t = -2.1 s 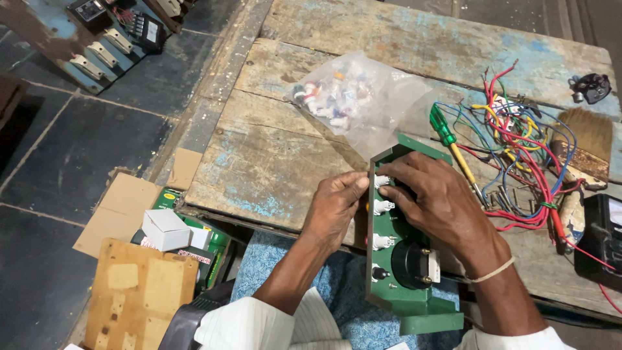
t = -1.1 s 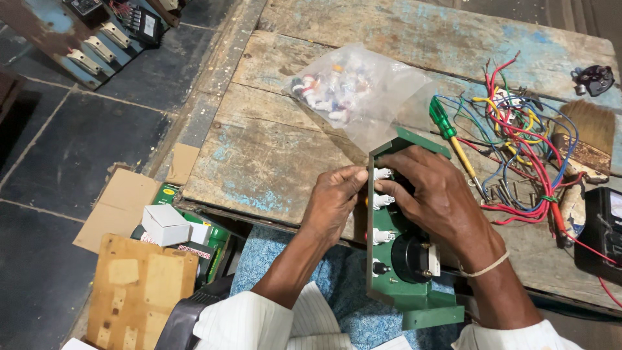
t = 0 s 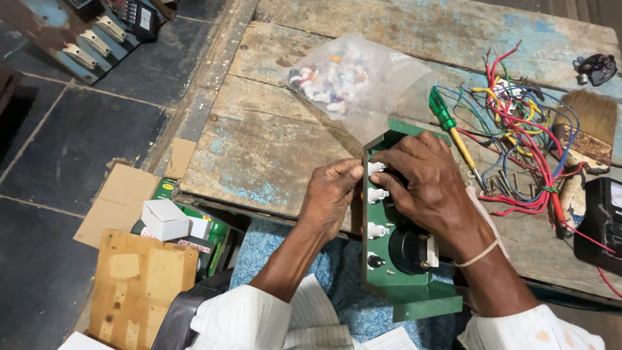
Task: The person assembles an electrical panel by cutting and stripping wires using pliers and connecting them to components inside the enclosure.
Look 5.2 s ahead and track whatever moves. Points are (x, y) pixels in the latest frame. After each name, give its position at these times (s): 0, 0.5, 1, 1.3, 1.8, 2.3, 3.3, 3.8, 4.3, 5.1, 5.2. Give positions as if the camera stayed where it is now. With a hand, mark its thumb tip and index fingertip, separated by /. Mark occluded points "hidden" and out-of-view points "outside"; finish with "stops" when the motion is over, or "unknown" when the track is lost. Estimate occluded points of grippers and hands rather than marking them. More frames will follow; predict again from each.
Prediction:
green metal meter panel: (403, 224) (399, 223) (395, 224) (400, 226) (403, 224) (400, 222) (394, 205) (395, 184) (382, 172) (372, 175) (370, 175)
pink-handled pliers: (473, 196) (473, 196) (473, 196) (473, 196) (473, 196) (473, 196) (473, 196) (470, 204) (554, 185) (469, 225) (468, 224)
left hand: (361, 169)/(370, 163) (359, 169)/(368, 161) (356, 166)/(366, 163) (358, 163)/(369, 166) (360, 163)/(373, 168) (362, 161)/(374, 166) (371, 186)/(379, 145) (378, 160)/(403, 112) (389, 147)/(414, 106) (389, 162)/(415, 126) (385, 161)/(413, 126)
right hand: (377, 181)/(377, 159) (375, 177)/(378, 157) (372, 179)/(379, 158) (373, 179)/(376, 158) (370, 175)/(376, 158) (371, 177)/(379, 160) (472, 175)/(484, 161) (453, 219)/(476, 200) (540, 197)/(506, 174) (475, 271)/(416, 230) (476, 269)/(417, 229)

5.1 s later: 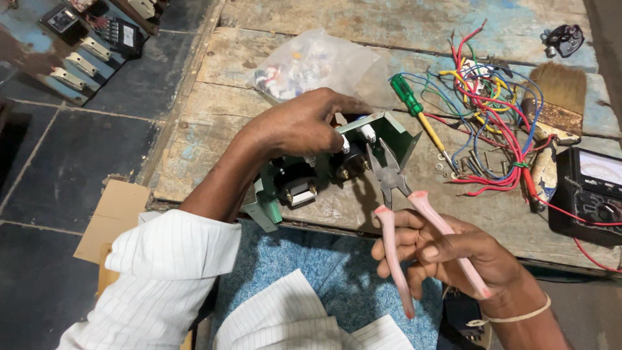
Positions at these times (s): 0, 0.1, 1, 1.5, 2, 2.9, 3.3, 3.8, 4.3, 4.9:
pink-handled pliers: (402, 209) (401, 207) (407, 202) (402, 206) (396, 199) (408, 197) (402, 199) (409, 196) (405, 201) (405, 201)
right hand: (431, 257)/(379, 219) (432, 254)/(380, 218) (432, 232)/(380, 218) (435, 236)/(375, 213) (431, 235)/(369, 204) (441, 231)/(386, 196) (432, 237)/(376, 195) (448, 229)/(379, 204) (439, 240)/(375, 203) (442, 235)/(375, 205)

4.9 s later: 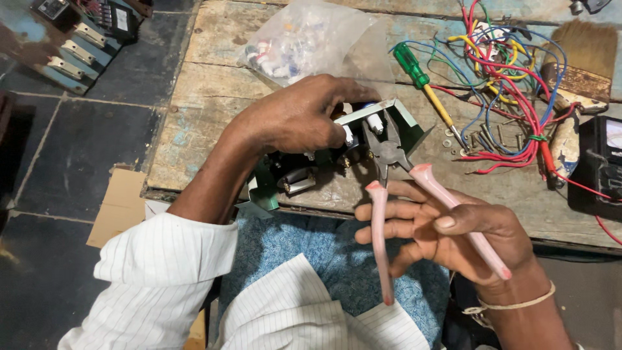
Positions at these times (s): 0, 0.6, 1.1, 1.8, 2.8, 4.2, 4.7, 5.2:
green metal meter panel: (328, 156) (330, 156) (329, 160) (332, 157) (328, 160) (326, 152) (330, 146) (327, 139)
pink-handled pliers: (401, 186) (404, 183) (408, 190) (408, 184) (407, 188) (454, 213) (438, 160) (437, 143)
left hand: (334, 142)/(373, 96) (340, 142)/(375, 97) (341, 145)/(382, 104) (343, 144)/(380, 104) (337, 147)/(377, 105) (324, 128)/(363, 92) (301, 117)/(331, 77) (293, 117)/(313, 78)
right hand: (449, 221)/(378, 189) (455, 214)/(377, 191) (457, 215)/(379, 195) (457, 221)/(383, 187) (447, 224)/(384, 188) (450, 249)/(445, 227) (438, 182)/(451, 138) (383, 160)/(388, 131)

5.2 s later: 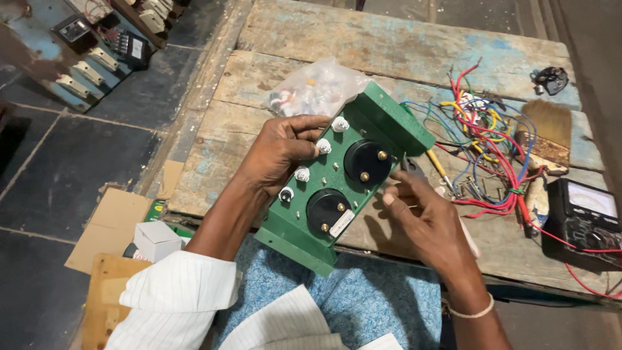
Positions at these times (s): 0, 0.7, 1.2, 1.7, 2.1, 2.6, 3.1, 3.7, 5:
green metal meter panel: (342, 178) (285, 155) (294, 107) (357, 145) (328, 178) (337, 173) stops
clear plastic bag of indicator lamps: (321, 89) (321, 89) (331, 116) (309, 99) stops
tangle of coloured wires: (478, 139) (478, 139) (478, 139) (478, 139) (478, 139) (480, 130) (483, 122) (483, 129) (483, 120)
left hand: (315, 156)/(334, 125) (260, 142)/(284, 97) (265, 108)/(275, 84) (339, 162)/(358, 117) (348, 218)/(372, 177) (363, 208)/(383, 176) (405, 202)/(431, 169) (409, 195)/(426, 171) (427, 184)/(439, 151)
right hand: (389, 201)/(392, 176) (358, 153)/(413, 109) (312, 149)/(318, 157) (399, 181)/(398, 170) (431, 190)/(432, 179) (473, 171)/(479, 172) (481, 165)/(486, 167) (494, 187)/(496, 180) (477, 158)/(483, 158)

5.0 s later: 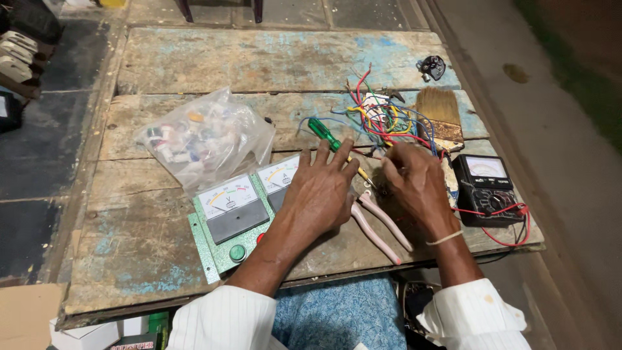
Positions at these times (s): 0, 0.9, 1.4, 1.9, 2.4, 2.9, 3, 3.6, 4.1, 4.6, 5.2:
pink-handled pliers: (365, 208) (365, 208) (365, 208) (365, 208) (365, 208) (365, 208) (365, 208) (365, 208) (365, 208) (365, 208) (377, 221)
tangle of coloured wires: (384, 121) (379, 126) (380, 126) (381, 136) (364, 130) (379, 141) stops
short green wire: hidden hidden hidden (397, 112) (386, 122) (387, 152) (386, 161) (398, 257) (400, 316) (369, 280) (360, 279)
left hand: (348, 196)/(352, 161) (343, 197)/(342, 173) (345, 199)/(342, 183) (343, 198)/(340, 181) (354, 194)/(371, 139) (402, 176)/(381, 171) (394, 178)/(381, 174) (368, 286)/(372, 275) (389, 321)/(394, 312) (365, 295)/(360, 299) (350, 292)/(365, 293)
right hand: (387, 159)/(393, 158) (399, 135)/(393, 126) (397, 129)/(389, 127) (418, 108)/(412, 109) (412, 121)/(406, 118) (413, 147)/(406, 142) (413, 162)/(407, 154) (425, 247)/(417, 241) (416, 317)/(415, 307) (420, 268)/(398, 270) (388, 255)/(400, 249)

